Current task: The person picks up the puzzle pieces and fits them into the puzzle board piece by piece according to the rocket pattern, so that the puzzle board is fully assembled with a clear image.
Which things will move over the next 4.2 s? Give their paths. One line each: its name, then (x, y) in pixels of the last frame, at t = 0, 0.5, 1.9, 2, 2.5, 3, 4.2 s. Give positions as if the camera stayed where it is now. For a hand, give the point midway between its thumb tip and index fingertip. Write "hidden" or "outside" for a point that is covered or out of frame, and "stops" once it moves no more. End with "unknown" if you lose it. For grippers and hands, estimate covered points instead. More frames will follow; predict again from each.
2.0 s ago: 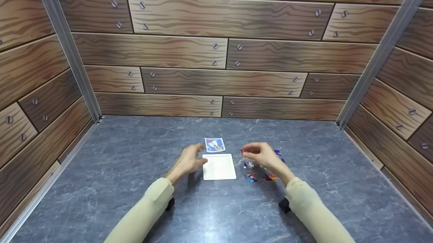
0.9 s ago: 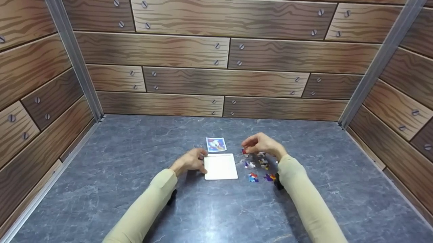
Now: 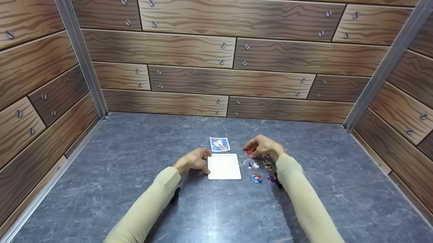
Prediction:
red corner puzzle piece: (250, 153) (250, 152) (229, 159) (227, 159) (220, 159) (218, 161) (215, 159)
right hand: (253, 156) (253, 156) (234, 159) (232, 160) (227, 161) stops

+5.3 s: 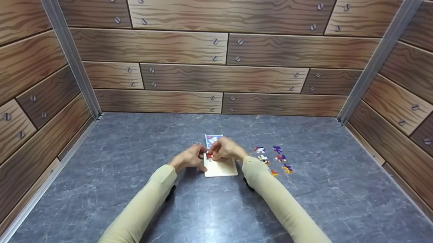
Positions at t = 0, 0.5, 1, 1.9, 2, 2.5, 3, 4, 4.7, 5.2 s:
red, white and purple puzzle piece: (260, 149) (260, 149) (260, 149) (260, 149) (260, 149) (260, 149) (259, 148) (240, 154) (226, 154) (221, 155)
right hand: (219, 160) (223, 156) (238, 154) (264, 152) (264, 152) (263, 153) (262, 150) (243, 157) (232, 157) (227, 158)

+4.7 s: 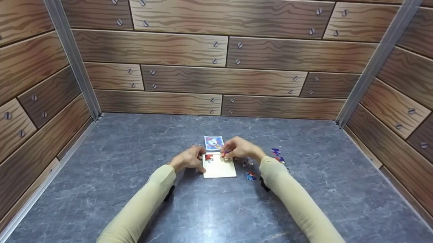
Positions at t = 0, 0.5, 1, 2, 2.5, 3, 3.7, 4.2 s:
red, white and purple puzzle piece: (225, 156) (220, 156) stops
right hand: (231, 158) (226, 160) (223, 159) (222, 160) (222, 160) (224, 158) (234, 157) (250, 155)

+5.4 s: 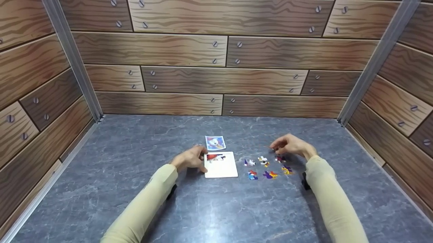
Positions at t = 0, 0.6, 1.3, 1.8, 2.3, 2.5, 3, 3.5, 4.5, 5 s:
purple corner puzzle piece: (277, 149) (277, 149) (277, 147) (273, 146) (260, 147) (256, 149) (246, 153) (237, 155) (227, 156) (227, 157)
right hand: (278, 153) (279, 155) (280, 152) (275, 150) (262, 151) (259, 153) (251, 155) (242, 156) (233, 158) (233, 160)

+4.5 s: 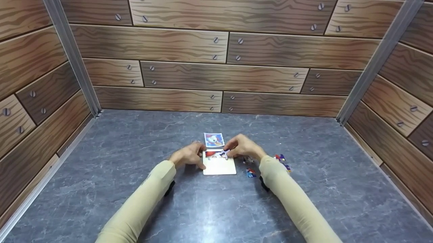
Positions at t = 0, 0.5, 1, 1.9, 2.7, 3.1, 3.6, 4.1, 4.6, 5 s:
right hand: (232, 156) (232, 157) (232, 157) (241, 158) (251, 162) (251, 163) (251, 163) (252, 164) (252, 163) (250, 160)

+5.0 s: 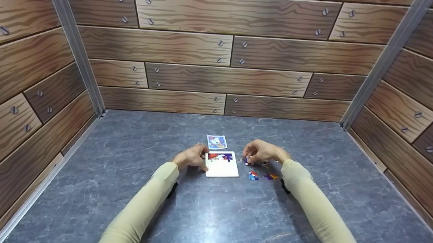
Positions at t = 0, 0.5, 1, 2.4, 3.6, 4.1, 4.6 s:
white and blue puzzle piece: (247, 161) (239, 159) (228, 161) (212, 162) stops
right hand: (252, 163) (243, 161) (233, 163) (219, 165) stops

